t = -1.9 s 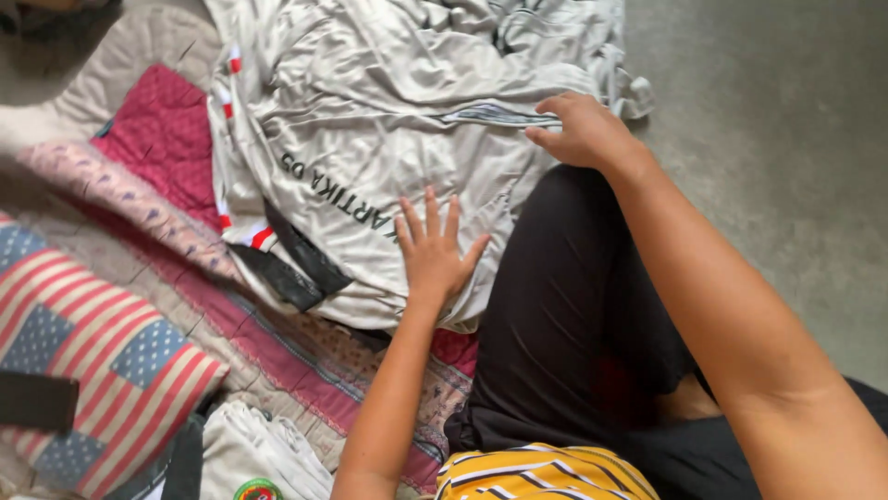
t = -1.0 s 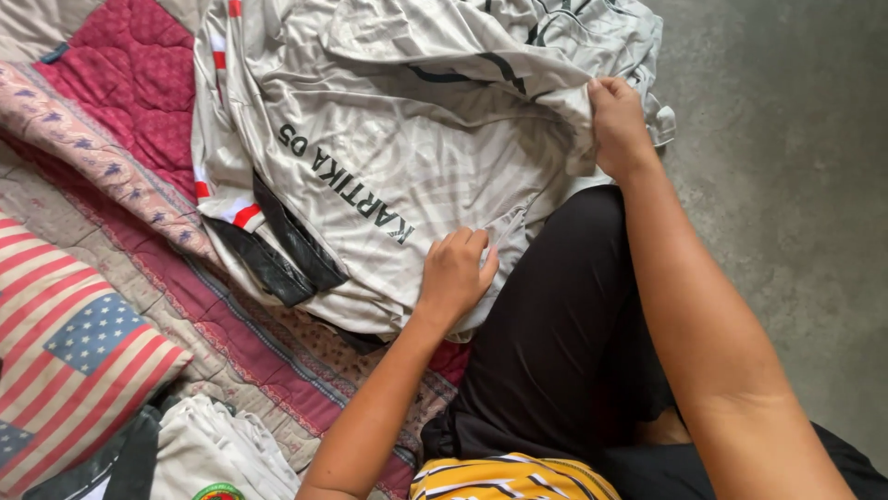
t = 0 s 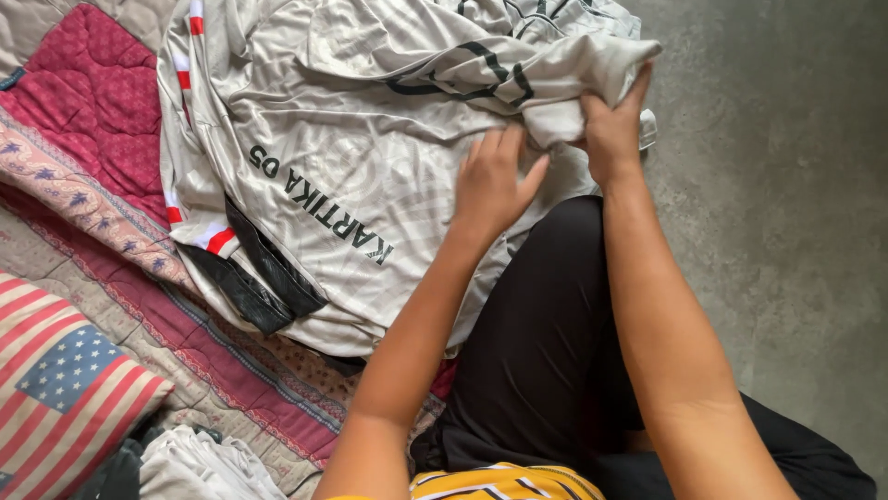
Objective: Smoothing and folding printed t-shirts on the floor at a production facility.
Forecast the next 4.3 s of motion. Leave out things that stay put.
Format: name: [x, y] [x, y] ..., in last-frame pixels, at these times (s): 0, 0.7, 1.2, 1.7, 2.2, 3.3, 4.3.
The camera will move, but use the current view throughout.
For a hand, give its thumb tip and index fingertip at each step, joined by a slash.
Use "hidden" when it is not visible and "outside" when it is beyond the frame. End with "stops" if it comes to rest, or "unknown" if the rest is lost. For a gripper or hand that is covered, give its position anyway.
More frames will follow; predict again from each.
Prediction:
light grey long-sleeved shirt printed KARTIKA 05: [388, 125] [395, 111] [395, 105] [390, 110] [390, 117] [399, 125] [850, 348]
left hand: [544, 164]/[521, 144] [407, 209]/[411, 210] [453, 272]/[466, 224] [378, 229]/[387, 215] [405, 282]/[392, 268] [413, 310]/[417, 277] [747, 339]/[746, 338]
right hand: [587, 100]/[648, 56] [591, 99]/[586, 61] [587, 98]/[585, 63] [600, 95]/[599, 60] [613, 102]/[627, 57] [664, 102]/[653, 92] outside

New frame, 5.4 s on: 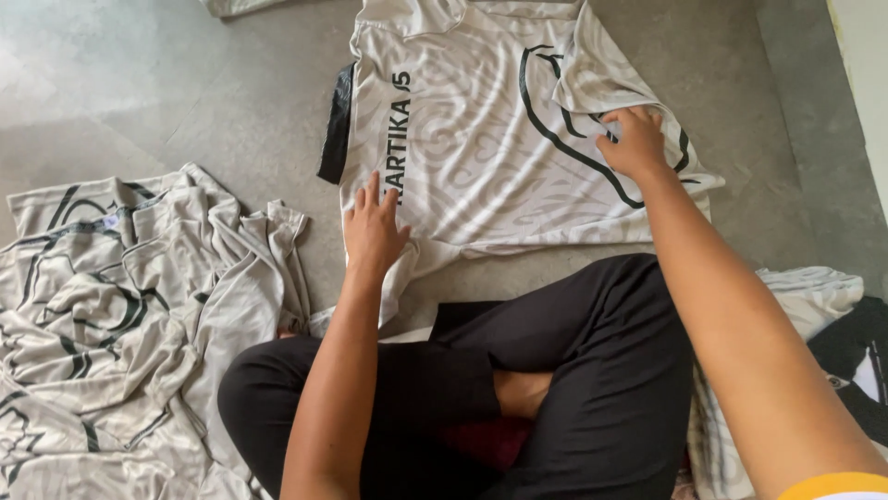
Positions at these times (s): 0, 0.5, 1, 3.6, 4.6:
light grey long-sleeved shirt printed KARTIKA 05: [511, 132] [489, 141] [491, 153] [503, 119] [519, 122]
left hand: [408, 230]/[392, 195] [411, 252]/[375, 218] [414, 217]/[391, 207] outside [428, 284]/[384, 263]
right hand: [601, 139]/[609, 122] [565, 139]/[591, 104] [539, 134]/[562, 112] unknown

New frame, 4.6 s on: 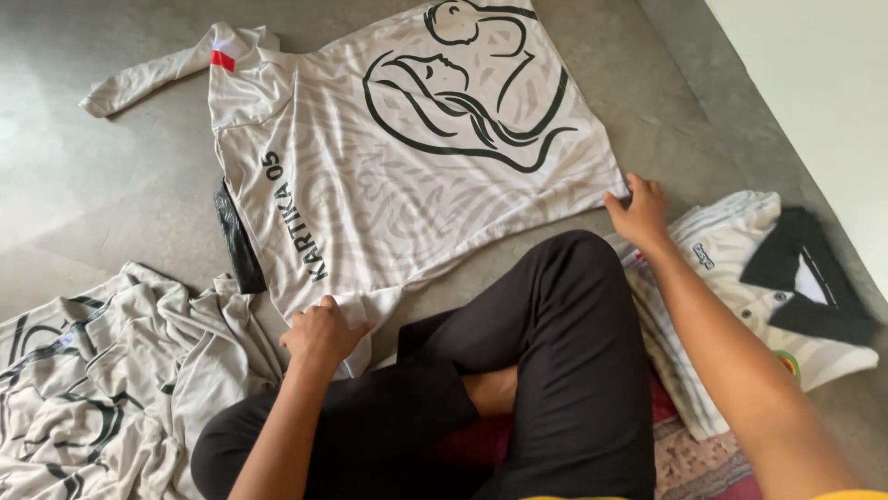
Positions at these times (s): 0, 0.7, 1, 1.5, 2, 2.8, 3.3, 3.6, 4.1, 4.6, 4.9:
light grey long-sleeved shirt printed KARTIKA 05: [409, 153] [432, 165] [421, 171] [420, 165] [417, 167] [414, 173] [415, 165] [418, 161] [422, 162] [425, 193] [410, 189]
left hand: [371, 325]/[326, 319] [298, 339]/[299, 337] [312, 342]/[313, 316] [367, 367]/[360, 338] [356, 351]/[357, 328] [344, 372]/[350, 344] [373, 357]/[350, 333] [366, 344]/[358, 310] [353, 333]/[336, 303] [363, 332]/[333, 323] [320, 242]/[297, 232]
right hand: [601, 198]/[626, 178] [638, 187]/[651, 173] [642, 191]/[653, 168] [636, 192]/[628, 185] [638, 216]/[630, 197] [628, 221]/[623, 219] [583, 188]/[583, 173] [561, 202]/[560, 171] [594, 221]/[600, 225] [584, 203]/[590, 205] [550, 109]/[550, 105]

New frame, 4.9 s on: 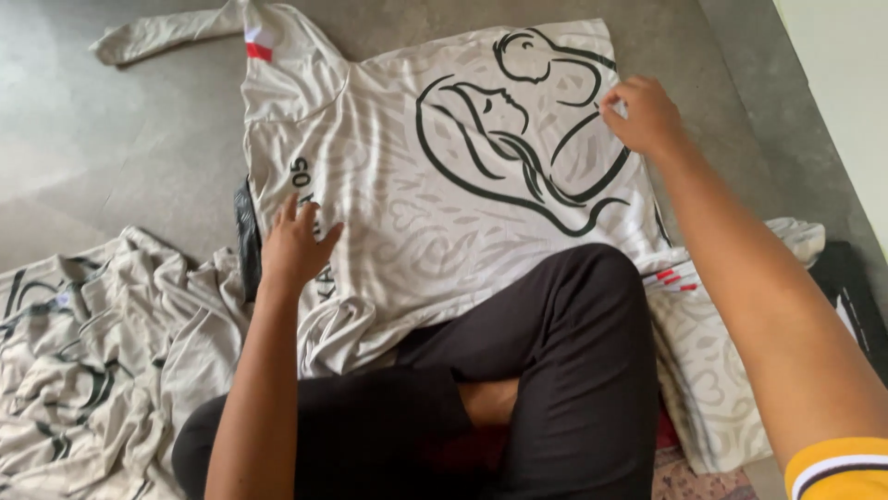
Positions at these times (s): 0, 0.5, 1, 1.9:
left hand: [338, 231]/[315, 216] [342, 128]/[328, 102] [343, 103]/[319, 80] [345, 186]/[307, 170]
right hand: [608, 115]/[609, 110] [582, 39]/[575, 30] unknown

